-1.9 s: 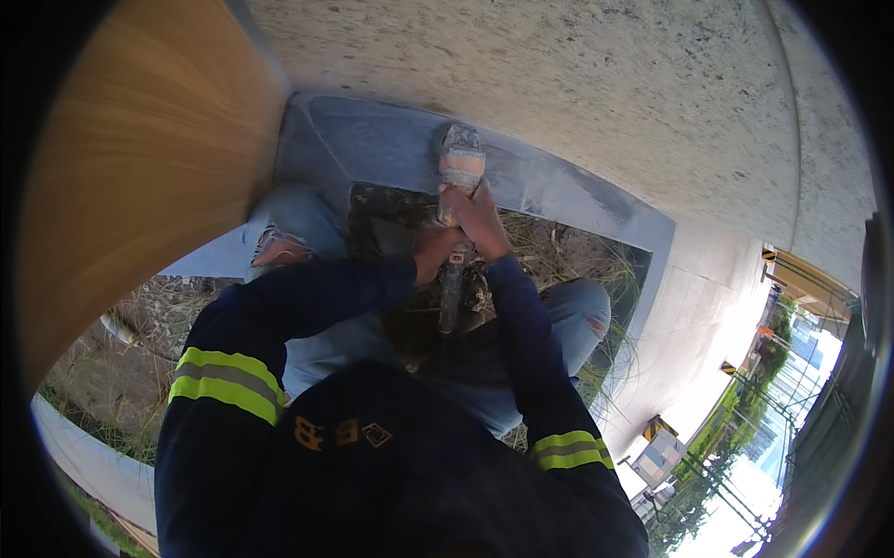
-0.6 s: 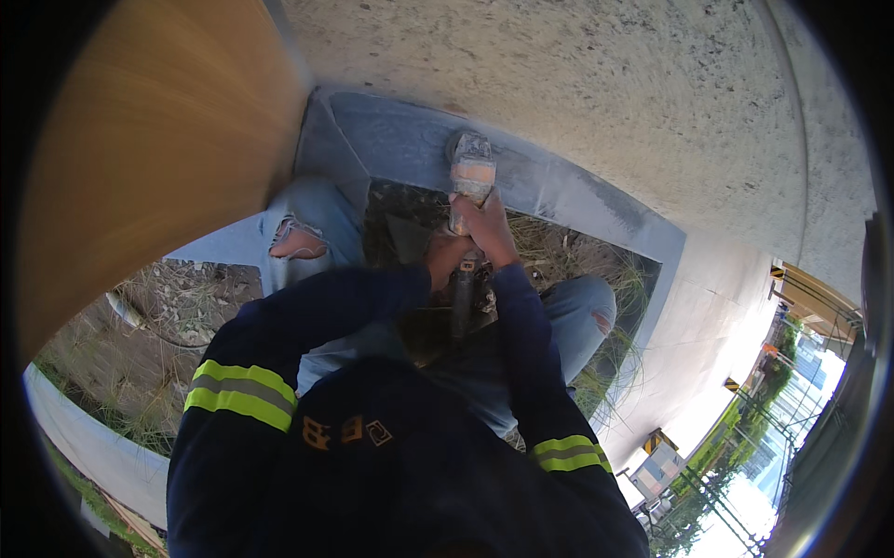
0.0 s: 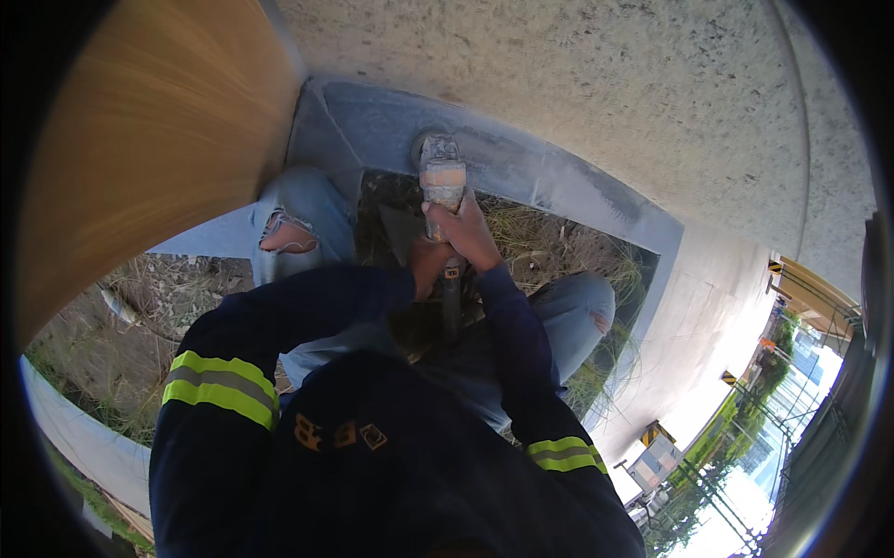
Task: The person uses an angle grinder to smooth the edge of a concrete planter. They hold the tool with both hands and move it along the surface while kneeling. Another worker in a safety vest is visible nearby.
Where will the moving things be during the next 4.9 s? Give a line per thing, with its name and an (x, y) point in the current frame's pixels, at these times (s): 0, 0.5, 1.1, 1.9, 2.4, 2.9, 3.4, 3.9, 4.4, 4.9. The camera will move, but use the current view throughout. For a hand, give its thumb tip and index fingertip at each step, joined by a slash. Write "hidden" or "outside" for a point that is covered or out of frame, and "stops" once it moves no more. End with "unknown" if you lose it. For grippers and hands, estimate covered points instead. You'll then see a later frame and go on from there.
dusty orange angle grinder: (446, 220) (456, 220) (449, 228) (453, 231) (449, 211) (453, 205) (460, 204) (460, 204) (459, 195) (454, 190)
left hand: (462, 244)/(461, 237) (467, 247)/(465, 241) (464, 248)/(462, 240) (461, 255)/(463, 252) (460, 237)/(461, 235) (463, 233)/(464, 232) (469, 232)/(470, 228) (466, 230)/(468, 227) (465, 227)/(466, 223) (462, 219)/(465, 220)
right hand: (430, 202)/(448, 189) (439, 201)/(457, 190) (435, 210)/(452, 198) (437, 213)/(455, 203) (428, 197)/(449, 186) (436, 189)/(453, 178) (442, 182)/(457, 176) (442, 181)/(457, 174) (442, 173)/(456, 168) (441, 167)/(452, 165)

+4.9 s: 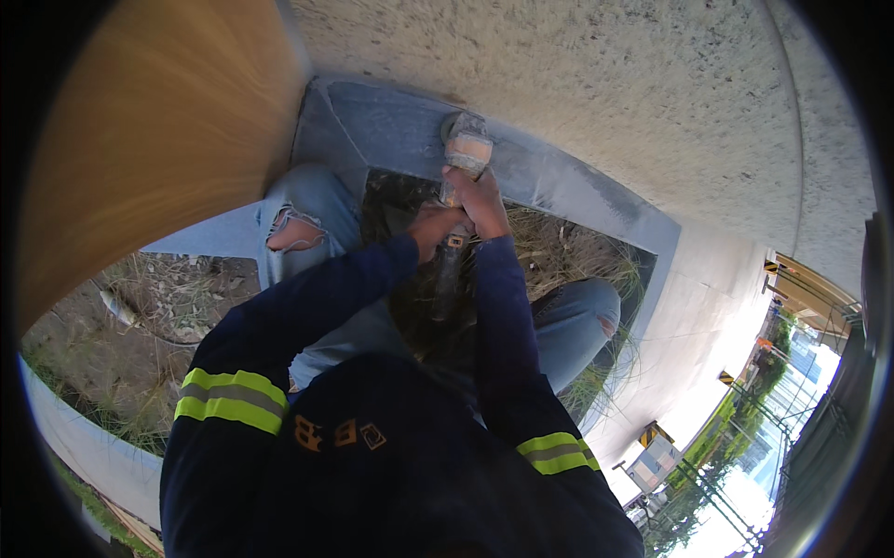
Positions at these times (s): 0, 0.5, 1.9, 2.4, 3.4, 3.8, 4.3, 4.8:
dusty orange angle grinder: (461, 191) (454, 188) (428, 209) (434, 217) (402, 219) (406, 222) (444, 216) (394, 203)
left hand: (469, 219)/(471, 220) (466, 221)/(467, 216) (445, 242)/(447, 232) (447, 250)/(451, 245) (399, 242)/(411, 246) (389, 248)/(389, 246) (425, 227)/(423, 224) (400, 216)/(398, 210)
right hand: (448, 168)/(458, 166) (442, 169)/(455, 163) (416, 194)/(435, 184) (419, 203)/(440, 195) (400, 213)/(429, 201) (405, 216)/(433, 209) (449, 206)/(472, 204) (399, 197)/(433, 184)

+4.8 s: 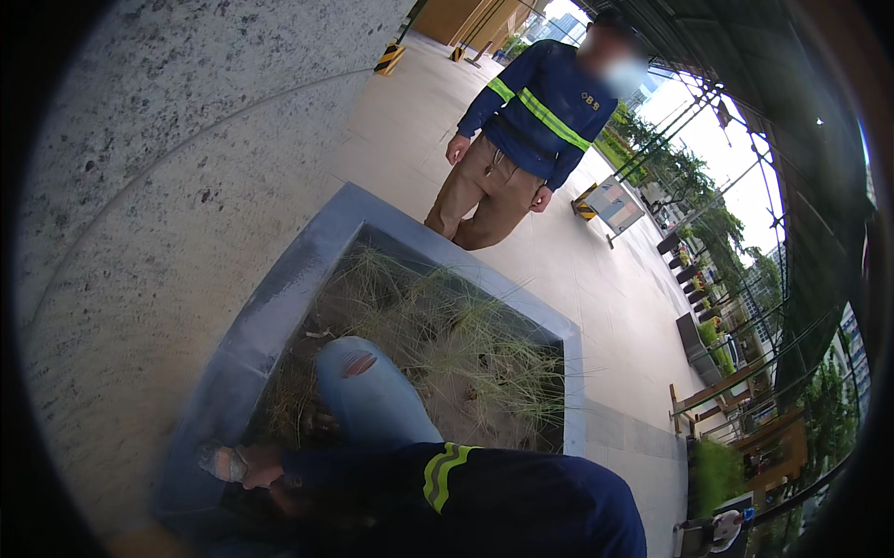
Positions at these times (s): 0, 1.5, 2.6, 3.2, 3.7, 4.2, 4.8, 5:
dusty orange angle grinder: (261, 477) (257, 457) (262, 454) (269, 445) (264, 449) (260, 447) (256, 440) (256, 426)
left hand: (278, 470)/(274, 469) (283, 461)/(278, 456) (289, 456)/(283, 451) (283, 446)/(283, 439) (276, 446)/(276, 439) (272, 443)/(272, 435) (265, 440)/(268, 432) (268, 431)/(270, 418)
right hand: (249, 482)/(245, 447) (255, 470)/(247, 436) (259, 474)/(247, 434) (267, 465)/(258, 419) (262, 466)/(255, 429) (260, 465)/(251, 422) (251, 461)/(249, 425) (245, 445)/(246, 408)

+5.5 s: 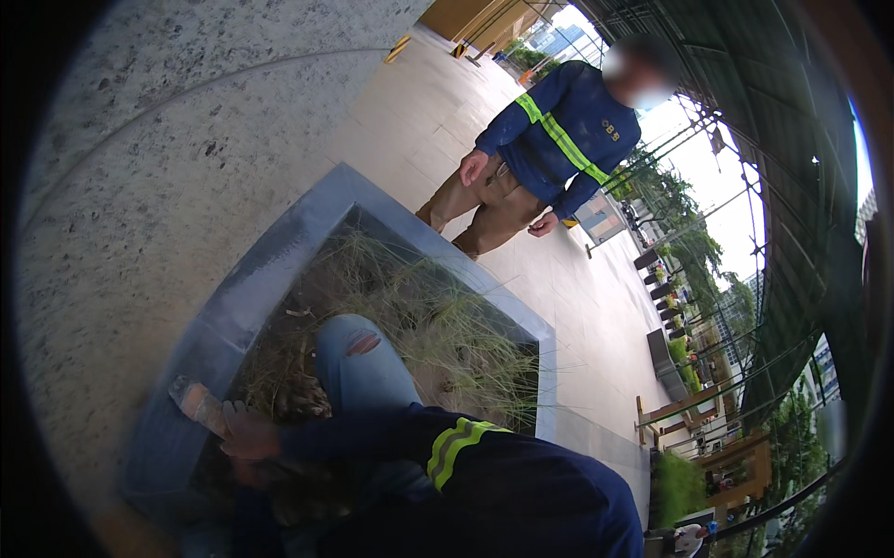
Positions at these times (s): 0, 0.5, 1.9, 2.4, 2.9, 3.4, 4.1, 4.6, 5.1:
dusty orange angle grinder: (233, 431) (236, 441) (269, 411) (267, 408) (260, 422) (262, 425) (265, 418) (260, 436) (259, 438)
left hand: (257, 428)/(251, 417) (265, 454)/(254, 445) (297, 420)/(299, 416) (293, 422)/(297, 416) (283, 429)/(282, 425) (293, 429)/(293, 426) (294, 425)/(295, 420) (290, 435)/(293, 430) (290, 435)/(293, 429)
right hand: (227, 439)/(233, 405) (224, 448)/(223, 416) (242, 412)/(242, 403) (239, 414)/(239, 406) (254, 333)/(280, 308) (240, 427)/(244, 400) (246, 424)/(249, 399) (244, 442)/(245, 414) (244, 445)/(243, 416)

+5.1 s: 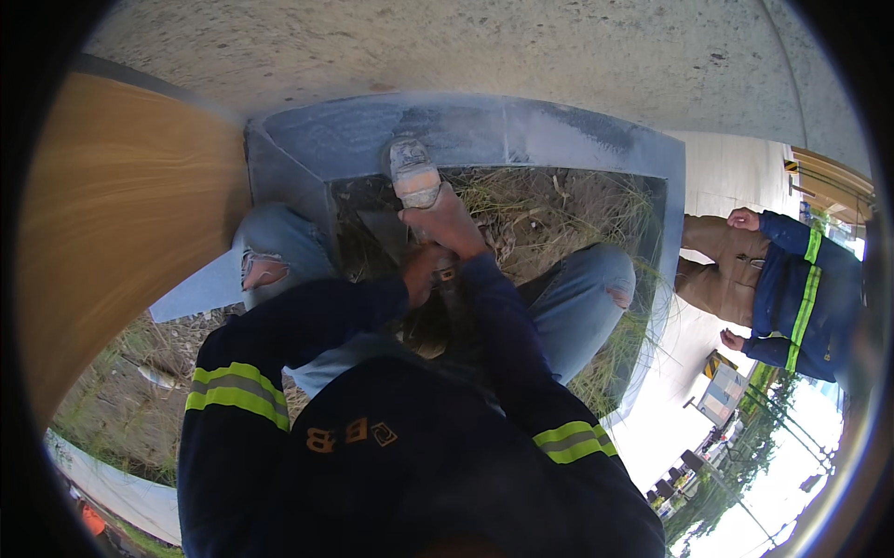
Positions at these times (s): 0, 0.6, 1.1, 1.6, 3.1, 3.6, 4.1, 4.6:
dusty orange angle grinder: (427, 222) (437, 219) (433, 216) (461, 210) (501, 210) (527, 213) (648, 215) (650, 201)
left hand: (455, 250)/(459, 249) (458, 247)/(463, 244) (460, 244)/(461, 241) (476, 245)/(480, 238) (475, 284)/(470, 269) (502, 272)/(487, 251) (628, 269)/(608, 256) (649, 245)/(637, 238)
right hand: (410, 212)/(433, 192) (415, 206)/(438, 190) (415, 202)/(434, 187) (446, 189)/(452, 180) (522, 179)/(514, 173) (548, 180)/(549, 176) (662, 178)/(656, 182) (652, 175)/(649, 176)

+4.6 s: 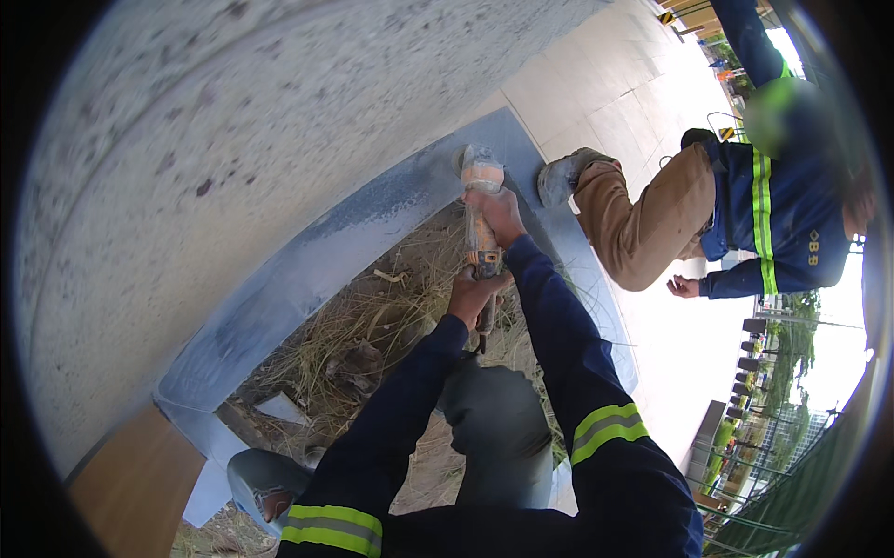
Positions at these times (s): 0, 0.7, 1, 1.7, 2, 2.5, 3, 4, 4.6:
dusty orange angle grinder: (482, 223) (493, 204) (490, 201) (500, 212) (507, 208) (489, 192) (484, 190) (492, 195) (494, 190)
left hand: (506, 275)/(494, 271) (521, 238)/(512, 240) (514, 243)/(502, 243) (486, 253)/(498, 254) (350, 256)/(346, 252) (273, 284)/(241, 291) stops
right hand: (465, 195)/(467, 194) (476, 178)/(478, 176) (480, 174)/(480, 173) (489, 180)/(487, 181) (490, 179)/(490, 179) (472, 170)/(474, 175) (469, 168)/(471, 172) (472, 174)/(475, 174) (474, 169)/(477, 167)

